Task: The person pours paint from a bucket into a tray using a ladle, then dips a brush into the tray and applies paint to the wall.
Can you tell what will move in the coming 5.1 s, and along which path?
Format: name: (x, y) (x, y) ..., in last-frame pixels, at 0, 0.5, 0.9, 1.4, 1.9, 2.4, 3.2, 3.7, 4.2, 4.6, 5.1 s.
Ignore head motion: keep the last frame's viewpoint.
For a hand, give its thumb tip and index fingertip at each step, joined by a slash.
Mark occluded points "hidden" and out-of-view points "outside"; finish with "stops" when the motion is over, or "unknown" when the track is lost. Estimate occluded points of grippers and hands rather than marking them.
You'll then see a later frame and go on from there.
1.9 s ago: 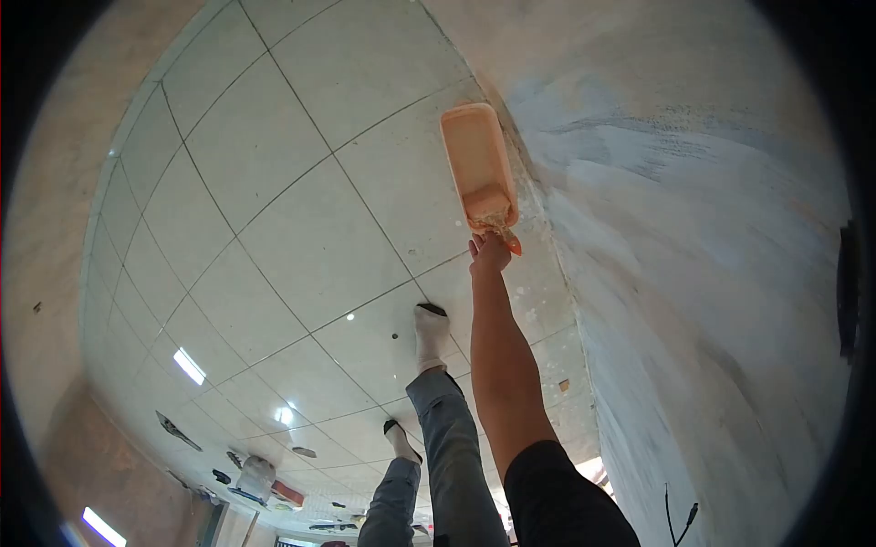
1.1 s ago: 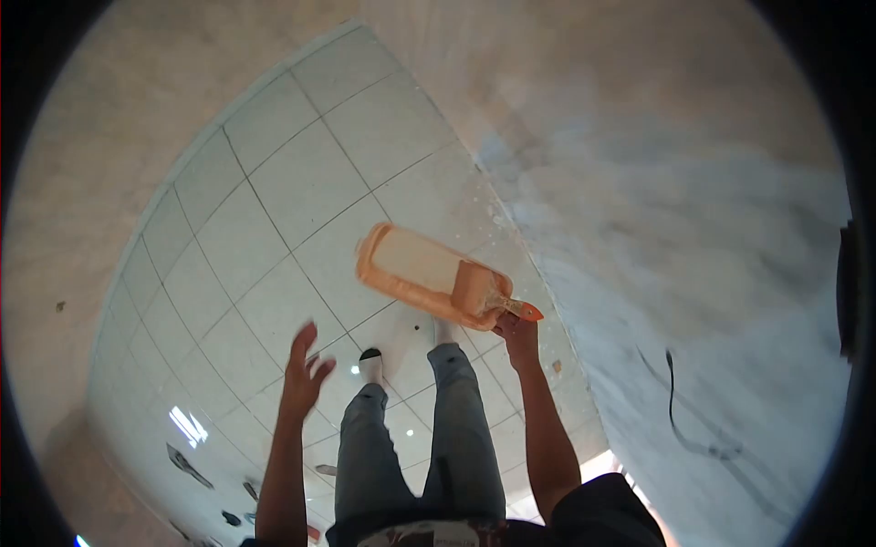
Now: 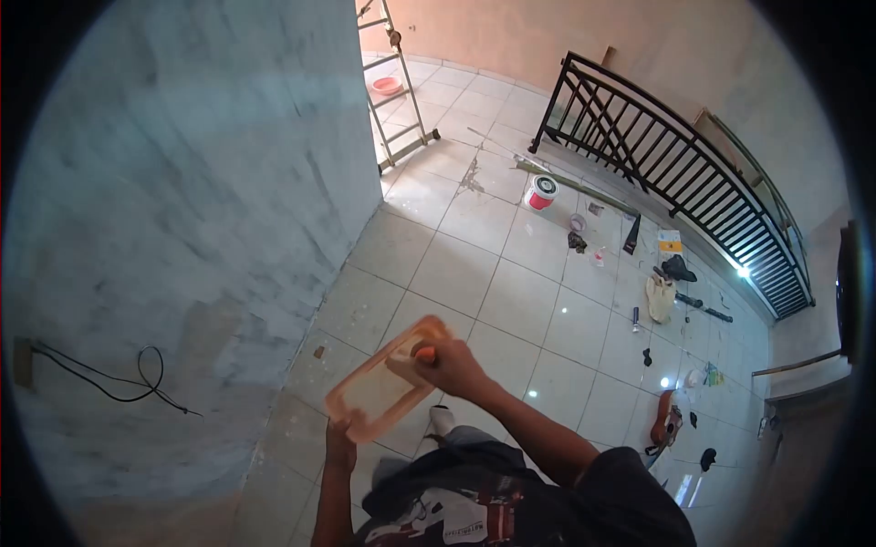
rectangular plastic paint tray: (389, 379) (489, 248) (499, 173) (513, 111) (489, 68) (481, 44) (450, 26) (429, 13) (413, 5) (389, 10) (361, 17)
paintbrush with orange-tipped handle: (413, 358) (502, 227) (505, 145) (513, 100) (487, 55) (484, 26) (456, 11) (436, 4) outside (390, 4) (358, 14)
left hand: (351, 419)/(349, 402) (442, 267)/(437, 257) (463, 180)/(452, 175) (491, 111)/(479, 113) (469, 69)/(459, 74) (463, 43)/(457, 49) (436, 27)/(432, 34) (419, 15)/(416, 19) (409, 6)/(405, 12) (387, 11)/(383, 17) (364, 16)/(359, 23)
right hand: (416, 366)/(417, 357) (508, 227)/(513, 225) (513, 146)/(515, 140) (514, 104)/(514, 100) (489, 53)/(489, 55) (484, 26)/(484, 27) (457, 9)/(459, 11) (440, 0)/(442, 2) outside outside/(393, 0) (366, 3)/(366, 6)

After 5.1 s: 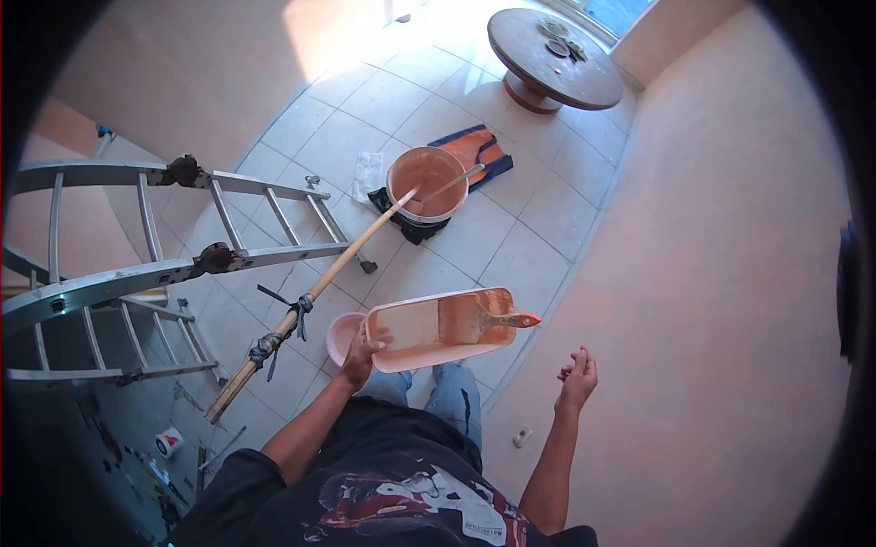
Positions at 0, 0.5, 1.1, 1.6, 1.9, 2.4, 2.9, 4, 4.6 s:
rectangular plastic paint tray: (439, 330) (438, 277) (439, 268) (429, 268) (428, 264) (427, 262) (424, 260) (422, 232) (431, 182)
paintbrush with orange-tipped handle: (485, 319) (466, 252) (464, 249) (453, 248) (452, 245) (453, 242) (448, 239) (439, 210) (454, 142)
long-handled ladle: (453, 183) (453, 183) (442, 184) (437, 194) (437, 197) (440, 194) (446, 191) (462, 167) (481, 171)
left hand: (379, 348)/(381, 317) (399, 310)/(387, 292) (410, 292)/(397, 286) (400, 289)/(388, 287) (398, 285)/(385, 284) (397, 281)/(384, 280) (393, 281)/(380, 278) (399, 258)/(387, 254) (411, 208)/(408, 211)
right hand: (585, 353)/(580, 348) (526, 203)/(527, 206) (473, 170)/(474, 159) (455, 193)/(460, 197) (453, 197)/(456, 199) (456, 192)/(458, 196) (460, 193)/(462, 198) (507, 180)/(509, 183) (549, 208)/(551, 203)

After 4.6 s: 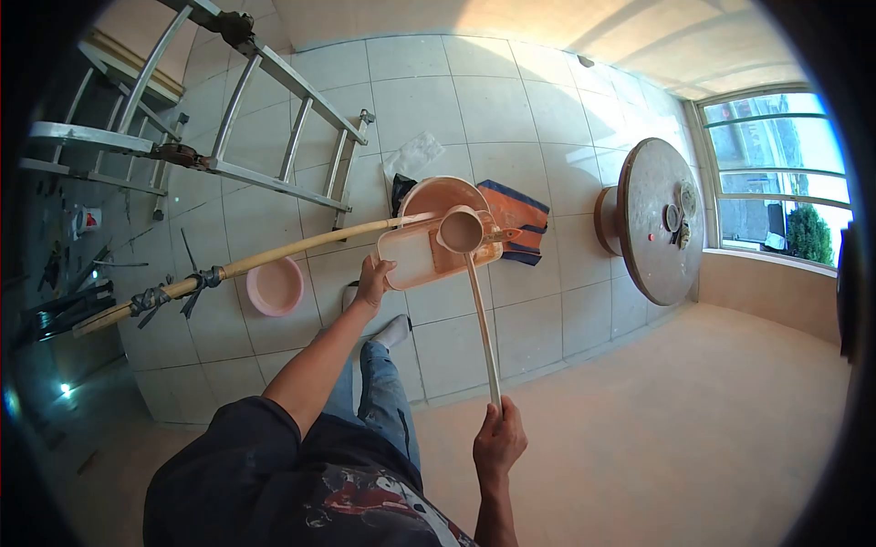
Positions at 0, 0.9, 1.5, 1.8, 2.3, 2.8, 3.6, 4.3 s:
rectangular plastic paint tray: (435, 252) (466, 247) (496, 234) (506, 232) (507, 229) (504, 228) (490, 234) (453, 249)
paintbrush with orange-tipped handle: (494, 235) (522, 237) (553, 227) (563, 226) (568, 225) (568, 227) (554, 227) (499, 247)
long-handled ladle: (479, 304) (471, 342) (496, 341) (506, 339) (508, 338) (509, 340) (517, 343) (548, 319)
left hand: (391, 261)/(391, 254) (416, 261)/(412, 248) (440, 247)/(429, 230) (450, 246)/(439, 231) (445, 240)/(442, 228) (441, 239)/(439, 229) (431, 243)/(431, 232) (399, 257)/(398, 238)
right hand: (493, 406)/(501, 400) (467, 439)/(479, 436) (481, 439)/(494, 439) (486, 441)/(498, 440) (485, 442)/(497, 441) (488, 442)/(499, 442) (501, 455)/(499, 450) (548, 446)/(540, 446)

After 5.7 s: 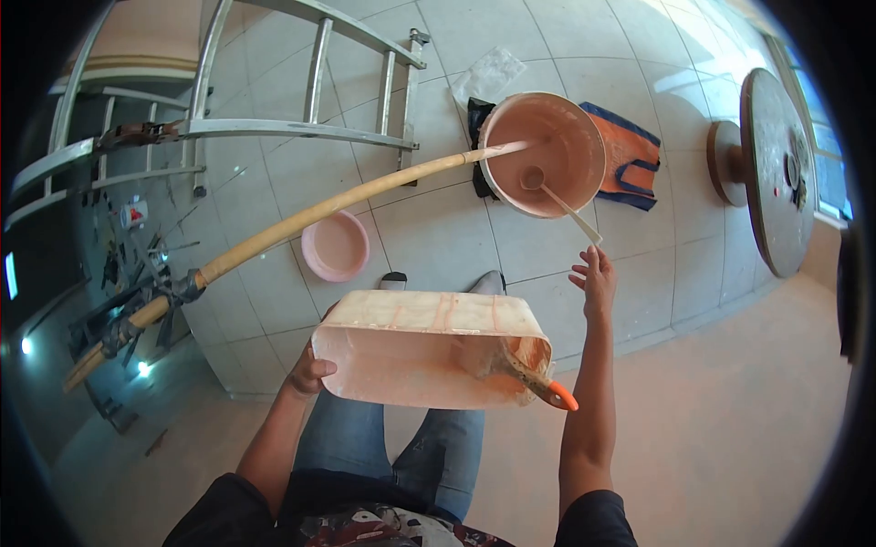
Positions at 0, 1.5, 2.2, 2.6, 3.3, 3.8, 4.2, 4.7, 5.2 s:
rectangular plastic paint tray: (431, 350) (450, 283) stops
paintbrush with orange-tipped handle: (508, 364) (467, 304) stops
round pink basin: (335, 246) (335, 246) (340, 246) (352, 256) (391, 309) (396, 313) (398, 315) stops
left hand: (331, 366)/(352, 316) (431, 264)/(438, 253) (309, 217)/(310, 214) (321, 228)/(321, 224) (362, 275)/(363, 270) (373, 278)/(375, 274) (377, 279)/(378, 275) (382, 281)/(383, 277) (384, 280)/(385, 277)
right hand: (590, 248)/(585, 249) (401, 314)/(404, 307) (361, 265)/(367, 261) (377, 278)/(382, 275) (416, 335)/(429, 327) (424, 338)/(436, 332) (427, 342)/(437, 335) stops

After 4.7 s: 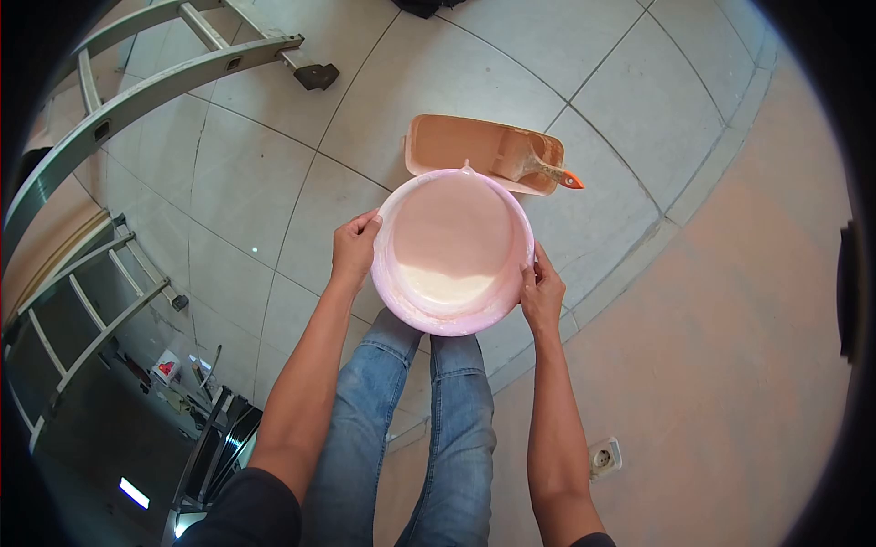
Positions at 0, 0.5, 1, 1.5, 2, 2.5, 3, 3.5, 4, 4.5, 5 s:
round pink basin: (452, 252) (454, 247) (457, 245) (498, 258) (532, 280) stops
left hand: (379, 218)/(382, 214) (382, 214)/(384, 210) (383, 216)/(386, 211) (431, 231)/(433, 229) (493, 263)/(496, 251) (410, 318)/(408, 294) (222, 453)/(205, 406) unknown
right hand: (527, 265)/(534, 241) (528, 262)/(537, 240) (528, 264)/(538, 245) (555, 285)/(562, 276) (576, 303)/(582, 296) (538, 362)/(549, 355) (516, 490)/(508, 471) outside/(507, 530) outside/(460, 532) (578, 502)/(559, 480) (770, 98)/(711, 110)

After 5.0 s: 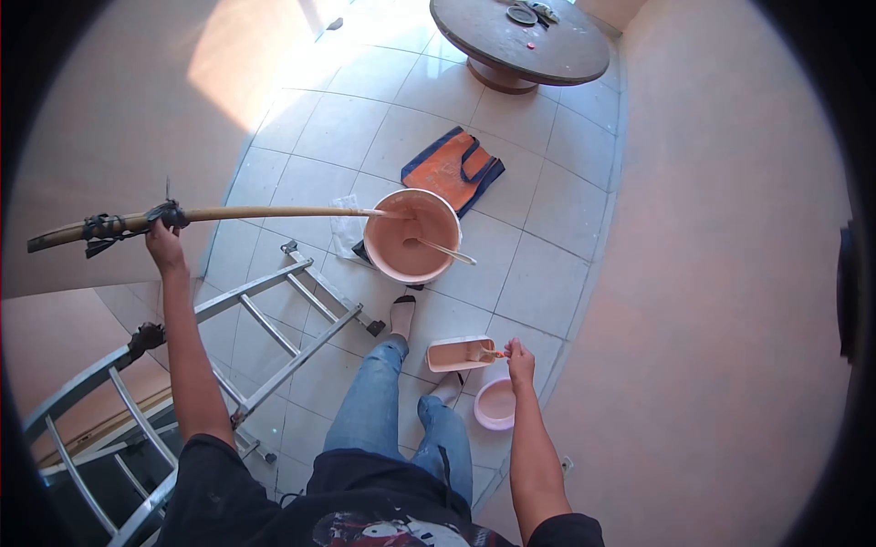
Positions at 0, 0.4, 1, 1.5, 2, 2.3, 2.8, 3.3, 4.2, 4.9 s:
long-handled ladle: (443, 250) (443, 250) (443, 250) (426, 254) (407, 259) (447, 302) (473, 456) (399, 543) outside (172, 541)
long bamboo pole with black ties: (226, 213) (242, 231) (259, 238) (252, 233) (231, 277) (198, 341) (222, 541) outside outside outside
large white paint bucket: (412, 237) (412, 237) (410, 232) (403, 221) (396, 230) (397, 262) (410, 453) (354, 541) outside (174, 542)
left hand: (154, 212)/(165, 202) (144, 227)/(155, 213) (145, 228)/(156, 213) (152, 227)/(166, 212) (146, 276)/(158, 252) (96, 372)/(103, 327) unknown
right hand: (514, 338)/(506, 344) (469, 214)/(471, 231) (451, 179)/(451, 195) (392, 223)/(403, 219) (399, 243)/(414, 248) (414, 281)/(430, 283) (438, 433)/(460, 425) (366, 536)/(374, 527) outside outside/(168, 546)

